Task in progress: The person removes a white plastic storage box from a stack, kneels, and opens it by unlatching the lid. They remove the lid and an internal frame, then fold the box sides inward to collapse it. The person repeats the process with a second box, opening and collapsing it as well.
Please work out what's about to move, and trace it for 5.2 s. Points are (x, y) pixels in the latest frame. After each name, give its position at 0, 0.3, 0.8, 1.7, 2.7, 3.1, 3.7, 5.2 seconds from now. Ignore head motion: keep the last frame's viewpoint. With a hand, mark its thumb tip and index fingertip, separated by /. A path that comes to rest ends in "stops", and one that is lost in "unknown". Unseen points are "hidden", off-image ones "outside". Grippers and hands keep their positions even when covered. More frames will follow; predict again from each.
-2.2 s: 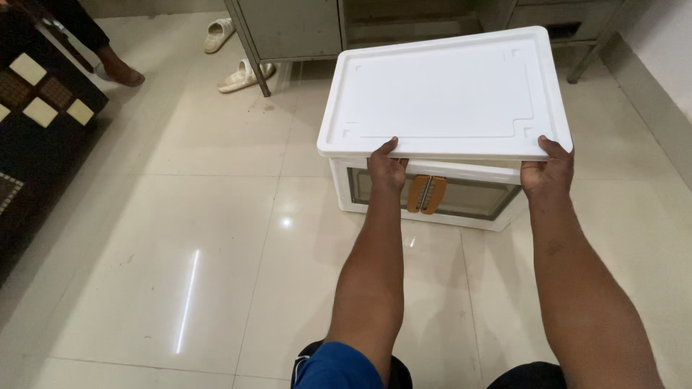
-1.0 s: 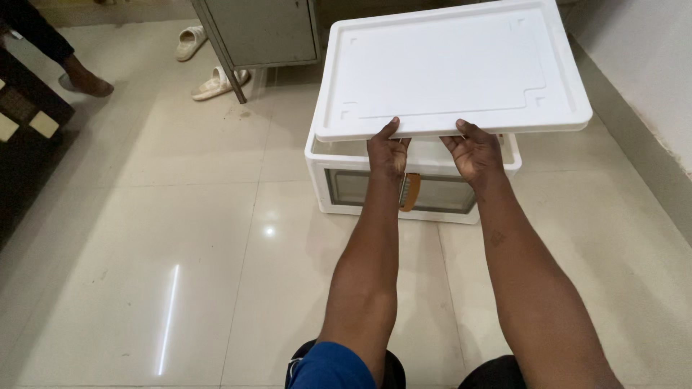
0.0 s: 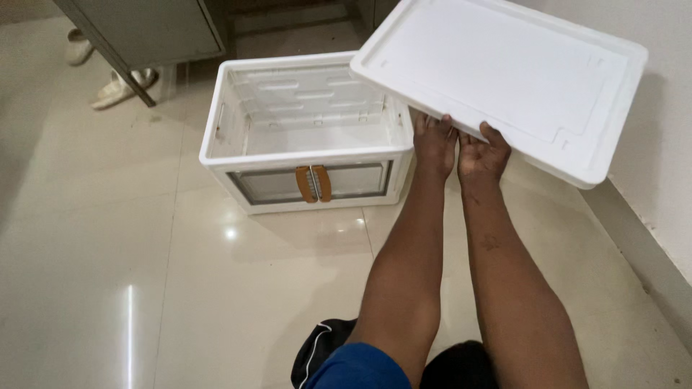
white plastic lid: (506, 78) (548, 108) (549, 163) (505, 193) (501, 194) (490, 192) (511, 218) (511, 218)
left hand: (447, 118)/(430, 105) (476, 139)/(452, 128) (482, 176)/(462, 164) (466, 205)/(451, 192) (441, 190)/(442, 203) (429, 187)/(428, 203) (442, 178)/(450, 187) (217, 137)/(214, 131)
right hand: (481, 125)/(492, 115) (500, 153)/(507, 146) (502, 195)/(505, 191) (485, 220)/(484, 219) (469, 231)/(467, 232) (466, 235)/(460, 237) (484, 215)/(477, 215) (404, 142)/(409, 129)

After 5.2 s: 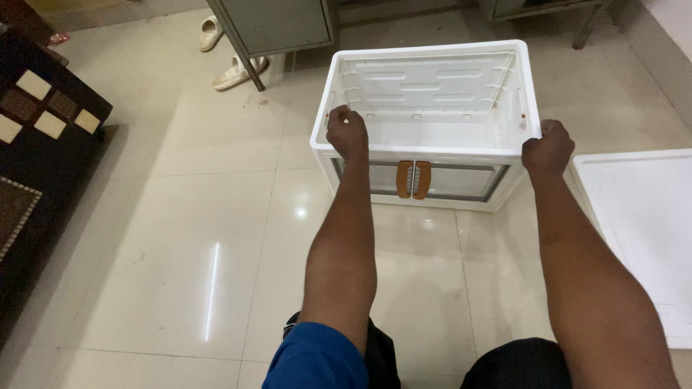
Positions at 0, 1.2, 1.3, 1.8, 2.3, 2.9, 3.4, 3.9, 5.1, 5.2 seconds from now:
white rectangular rim frame: (419, 150) (430, 151) (428, 153) (418, 153) (427, 147) (417, 142) (414, 144) (412, 144) (406, 143) (405, 142)
left hand: (349, 112)/(345, 107) (336, 143)/(318, 145) (338, 144)/(317, 146) (389, 134)/(380, 136) (470, 128)/(492, 154) (427, 131)/(428, 131) (416, 132)/(421, 130) (417, 131)/(420, 132) (411, 130)/(415, 129) (410, 130)/(415, 128)
right hand: (535, 140)/(544, 127) (560, 136)/(566, 134) (560, 135)/(563, 133) (550, 131)/(550, 126) (555, 128)/(560, 115) (536, 119)/(540, 114) (532, 123)/(532, 114) (530, 123)/(530, 119) (523, 130)/(528, 111) (523, 131)/(529, 112)

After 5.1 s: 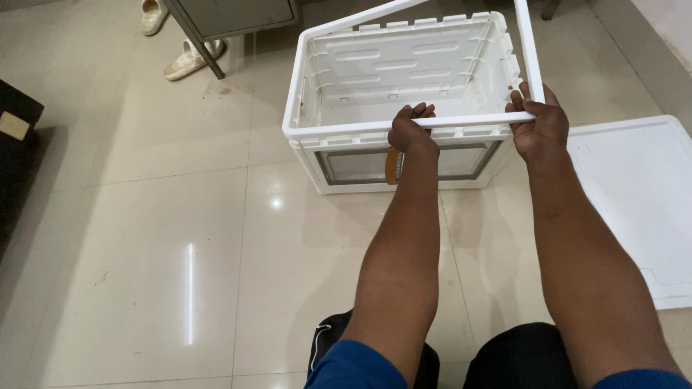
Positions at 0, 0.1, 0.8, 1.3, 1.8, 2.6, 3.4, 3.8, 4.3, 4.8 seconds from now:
white rectangular rim frame: (411, 123) (410, 122) (411, 124) (411, 124) (409, 125) (425, 118) (433, 120) (429, 121) (434, 130) (437, 130)
left hand: (408, 109)/(412, 107) (407, 109)/(411, 106) (406, 109)/(409, 107) (403, 110)/(406, 108) (403, 111)/(405, 108) (381, 112)/(386, 114) (342, 116)/(308, 125) (328, 120)/(296, 123) (328, 127)/(304, 122) (318, 122)/(308, 117)
right hand: (526, 102)/(528, 82) (526, 102)/(529, 82) (521, 104)/(531, 79) (518, 107)/(530, 76) (520, 111)/(528, 77) (549, 82)/(545, 72) (558, 92)/(557, 82) (556, 97)/(558, 91) (558, 111)/(561, 99) (564, 114)/(569, 98)

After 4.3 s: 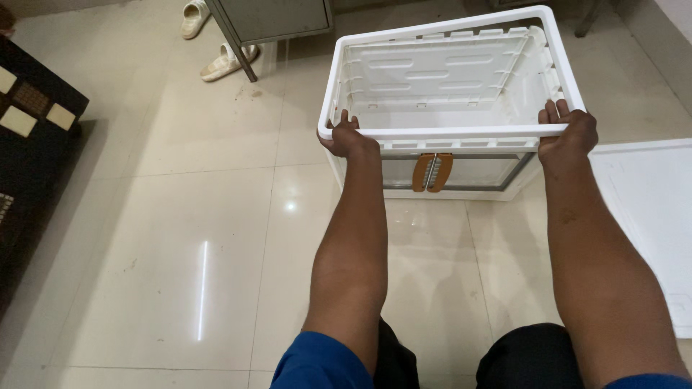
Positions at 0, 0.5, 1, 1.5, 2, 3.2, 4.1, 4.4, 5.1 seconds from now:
white rectangular rim frame: (448, 132) (450, 132) (450, 134) (464, 140) (521, 153) (661, 209) (567, 195) (573, 199) (577, 205)
left hand: (346, 125)/(324, 120) (337, 120)/(328, 115) (337, 119)/(329, 115) (352, 123)/(337, 117) (410, 124)/(383, 109) (625, 164)/(595, 153) (553, 188)/(549, 180) (563, 201)/(550, 187) (575, 205)/(556, 199)
right hand: (569, 118)/(573, 107) (575, 121)/(581, 107) (578, 118)/(589, 104) (617, 120)/(597, 113) outside outside (619, 281)/(621, 278) (624, 286)/(625, 281) (638, 283)/(633, 280)

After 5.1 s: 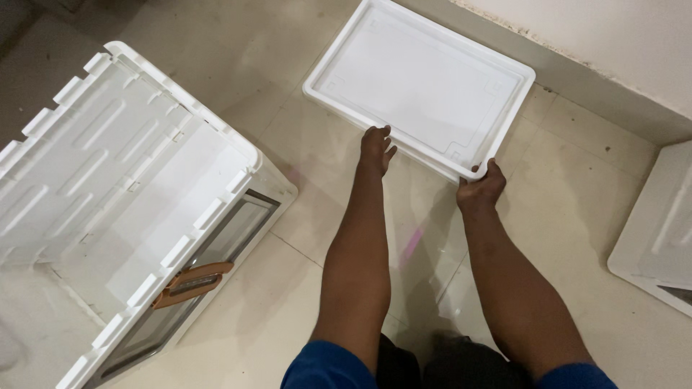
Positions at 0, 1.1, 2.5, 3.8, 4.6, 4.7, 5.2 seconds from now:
white collapsible storage box with brown handles: (128, 221) (128, 221) (128, 221) (79, 237) (68, 247) (70, 244) (63, 248)
left hand: (389, 129)/(374, 128) (347, 95)/(351, 82) outside outside/(8, 324) outside outside outside
right hand: (491, 160)/(487, 156) (438, 110)/(427, 103) (17, 276)/(17, 263) (93, 298)/(83, 294) (74, 275)/(68, 262) (84, 261)/(81, 248) (111, 244)/(82, 231)

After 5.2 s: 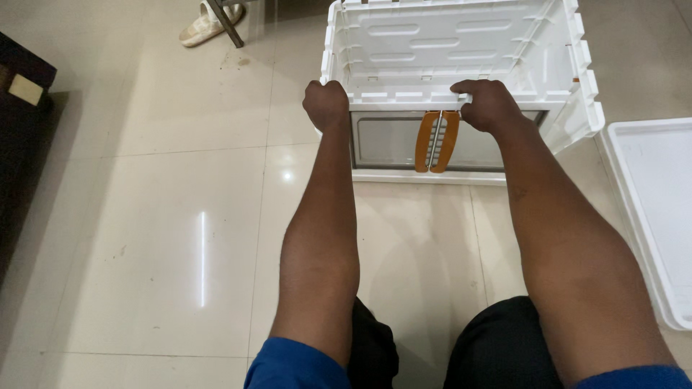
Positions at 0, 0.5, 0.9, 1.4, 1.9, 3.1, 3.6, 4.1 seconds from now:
white collapsible storage box with brown handles: (452, 89) (448, 90) (443, 94) (452, 107) stops
left hand: (330, 89)/(332, 95) (332, 92)/(330, 94) (331, 91)/(325, 86) (381, 83)/(369, 67) (409, 87)/(395, 68) (417, 67)/(396, 56) (407, 72)/(386, 64) (405, 77)/(382, 70)
right hand: (465, 114)/(455, 90) (469, 117)/(454, 91) (467, 122)/(458, 94) (462, 118)/(471, 83) (465, 123)/(475, 92) (443, 100)/(462, 65) (422, 73)/(444, 22) (432, 78)/(450, 24)

